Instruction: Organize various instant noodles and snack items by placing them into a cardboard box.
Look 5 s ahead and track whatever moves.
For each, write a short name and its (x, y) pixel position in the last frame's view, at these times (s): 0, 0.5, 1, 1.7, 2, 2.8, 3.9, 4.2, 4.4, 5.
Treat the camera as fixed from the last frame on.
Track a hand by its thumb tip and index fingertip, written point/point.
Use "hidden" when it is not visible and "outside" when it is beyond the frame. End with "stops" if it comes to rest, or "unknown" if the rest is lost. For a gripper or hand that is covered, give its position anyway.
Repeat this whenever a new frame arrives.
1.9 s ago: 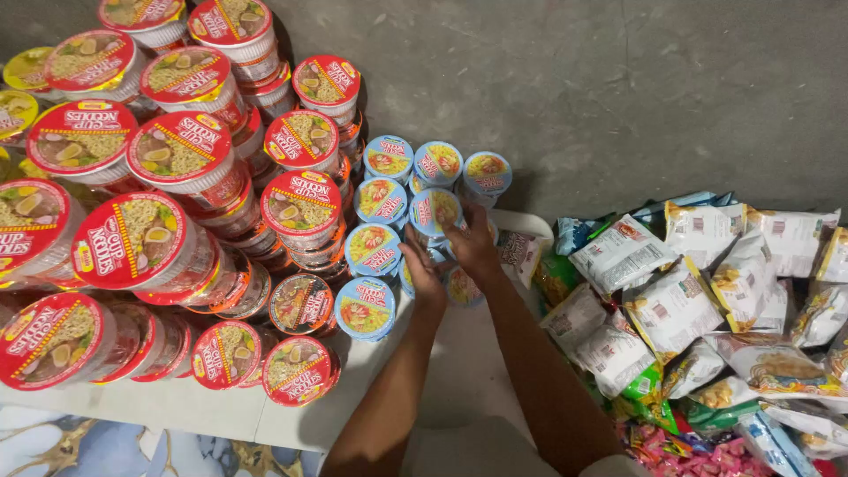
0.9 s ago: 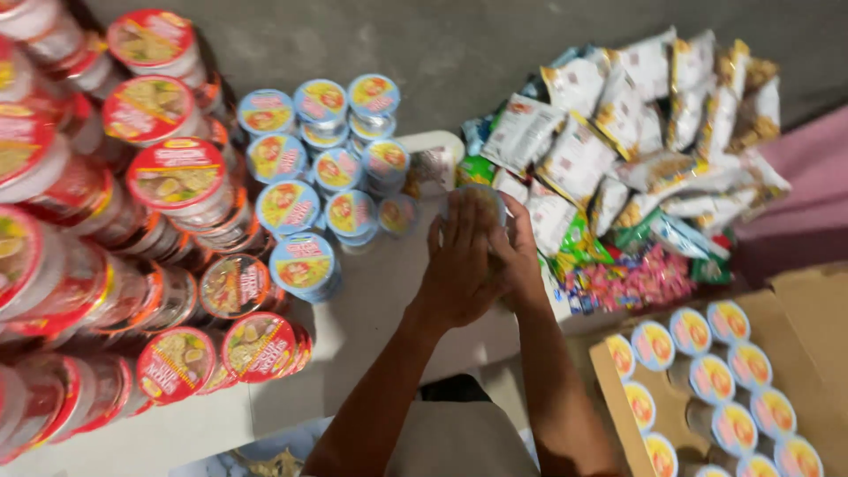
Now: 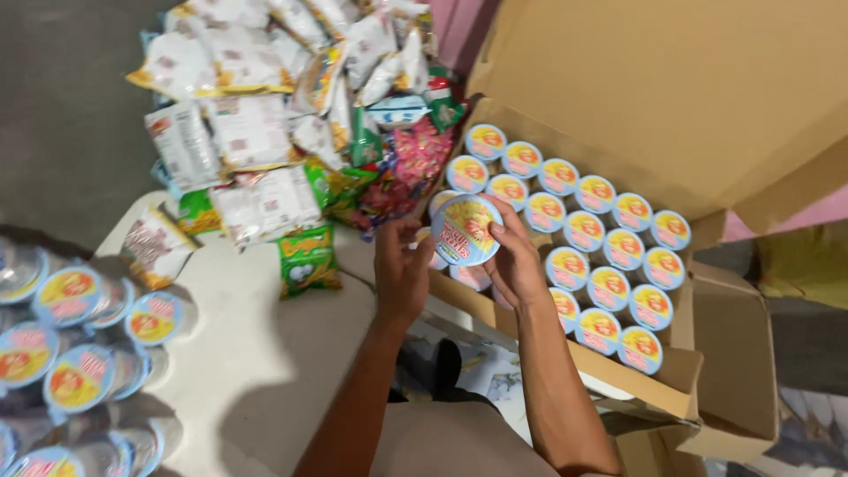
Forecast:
small blue-lidded noodle cup: (466, 229) (564, 226) (564, 225) (540, 252) (541, 253) (541, 255) (530, 263) stops
left hand: (429, 238)/(415, 225) (563, 228)/(548, 208) (546, 216)/(545, 212) (520, 243)/(514, 233) (522, 244)/(518, 234) (525, 251)/(517, 238) (505, 224)/(494, 242) (412, 240)/(411, 258) (341, 267)/(345, 281) (179, 398)/(176, 400)
right hand: (497, 227)/(482, 197) (598, 214)/(560, 203) (591, 222)/(576, 223) (567, 262)/(572, 250) (557, 275)/(572, 250) (551, 281)/(568, 252) (510, 231)/(516, 212) (414, 237)/(407, 225) (348, 261)/(340, 261) (209, 378)/(187, 377)

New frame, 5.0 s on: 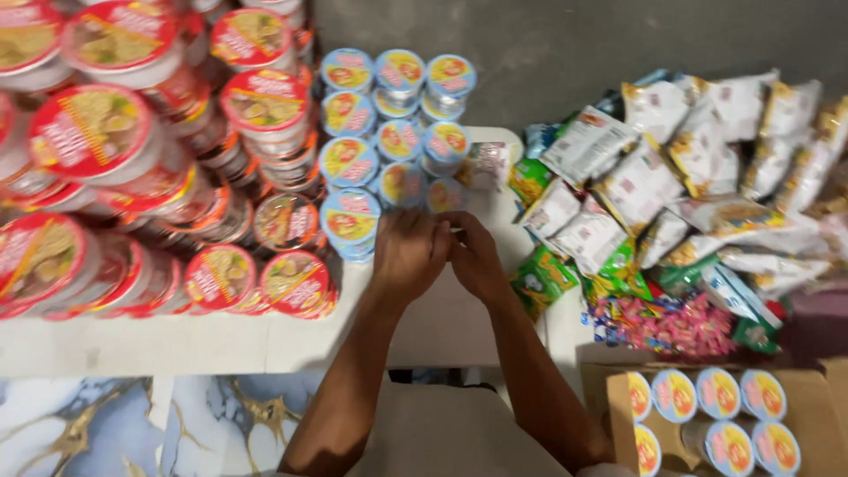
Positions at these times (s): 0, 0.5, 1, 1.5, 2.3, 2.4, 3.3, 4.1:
small blue-lidded noodle cup: (350, 216) (343, 219) (396, 214) (548, 231) outside outside outside (708, 460)
left hand: (444, 228)/(439, 226) (347, 247)/(328, 190) (388, 240)/(377, 179) (556, 257)/(549, 188) (718, 441)/(727, 418) (731, 473)/(764, 455) (738, 464)/(749, 454) (714, 432)/(717, 438)
right hand: (446, 235)/(440, 220) (360, 258)/(370, 193) (396, 258)/(422, 188) (530, 231)/(563, 208) (751, 472)/outside outside outside (692, 462)/(718, 461)

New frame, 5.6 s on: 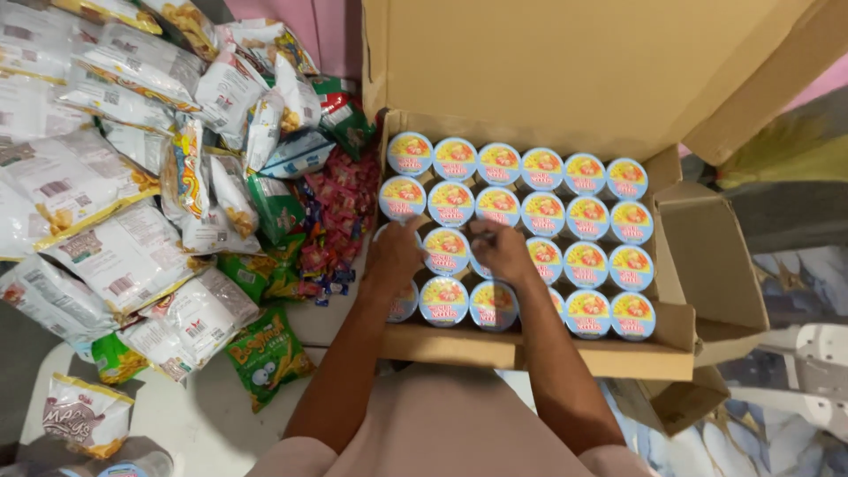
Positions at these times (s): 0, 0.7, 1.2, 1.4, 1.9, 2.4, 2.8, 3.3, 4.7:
left hand: (425, 256)/(418, 219) (456, 269)/(458, 237) (454, 267)/(456, 235) (456, 270)/(456, 237) (454, 273)/(456, 247) (452, 288)/(453, 267) (455, 326)/(423, 297) outside outside
right hand: (474, 243)/(474, 230) (477, 271)/(476, 236) (463, 279)/(474, 236) (462, 283)/(472, 237) (481, 271)/(476, 242) (466, 269)/(469, 243) (390, 310)/(391, 286) (230, 471)/outside outside

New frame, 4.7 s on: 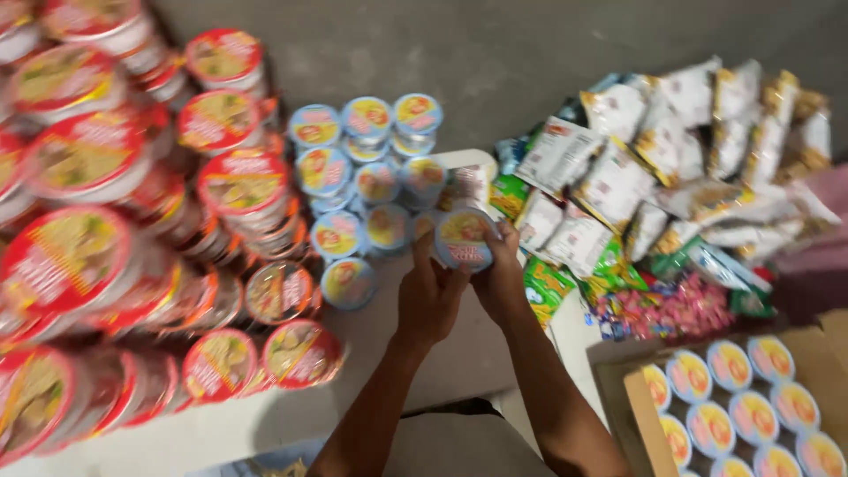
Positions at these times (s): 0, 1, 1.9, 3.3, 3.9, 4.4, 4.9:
small blue-lidded noodle cup: (466, 240) (809, 476) (784, 404) (810, 370) stops
left hand: (467, 268)/(429, 230) outside (767, 410)/(762, 397) (781, 378)/(783, 366) (771, 360)/(751, 358) (817, 405)/(821, 387) outside/(831, 437)
right hand: (493, 230)/(492, 217) outside/(812, 463) (751, 417)/(798, 409) (812, 389)/(812, 393) (833, 407)/(825, 407) (788, 413)/(765, 393) (801, 436)/(744, 379)

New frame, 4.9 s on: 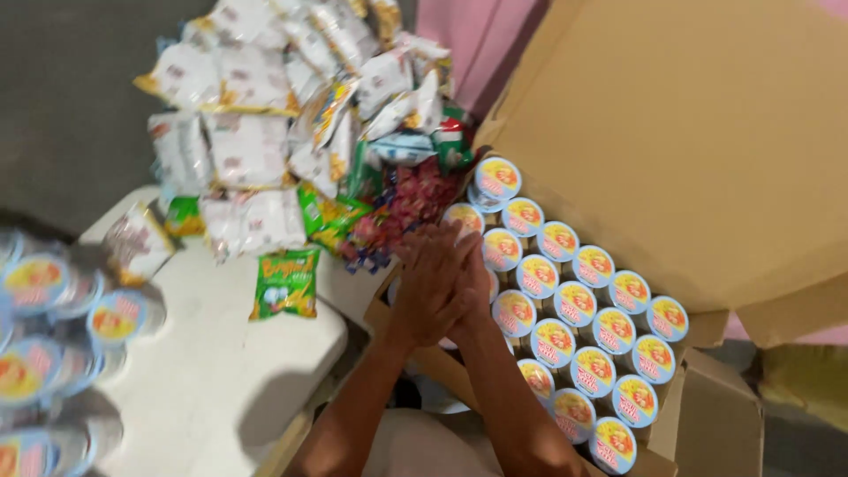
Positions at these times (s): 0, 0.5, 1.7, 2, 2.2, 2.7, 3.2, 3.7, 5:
small blue-lidded noodle cup: hidden outside outside outside outside outside (155, 234) (393, 228) (581, 256)
left hand: (475, 291)/(470, 233) (292, 370)/(260, 322) outside outside outside outside (169, 244)/(84, 209) (437, 294)/(388, 182) (544, 277)/(536, 250)
right hand: (480, 239)/(430, 228) (350, 291)/(318, 301) outside outside outside outside (252, 196)/(203, 205) (445, 211)/(405, 193) (610, 274)/(583, 251)

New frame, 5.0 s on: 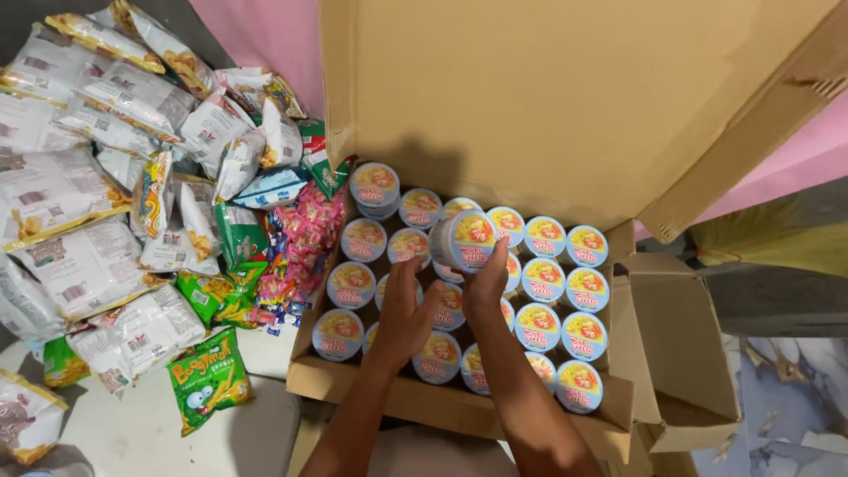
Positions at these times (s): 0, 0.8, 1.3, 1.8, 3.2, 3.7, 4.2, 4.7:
small blue-lidded noodle cup: (470, 240) (415, 206) (415, 200) (392, 198) (392, 198) (392, 198) hidden hidden
left hand: (440, 284)/(424, 259) (414, 229)/(404, 218) (413, 231)/(405, 227) (440, 259)/(432, 231) outside outside outside outside
right hand: (507, 239)/(475, 228) (424, 223)/(425, 214) (431, 215)/(452, 209) (419, 260)/(407, 268) (160, 464)/(145, 465) outside outside outside

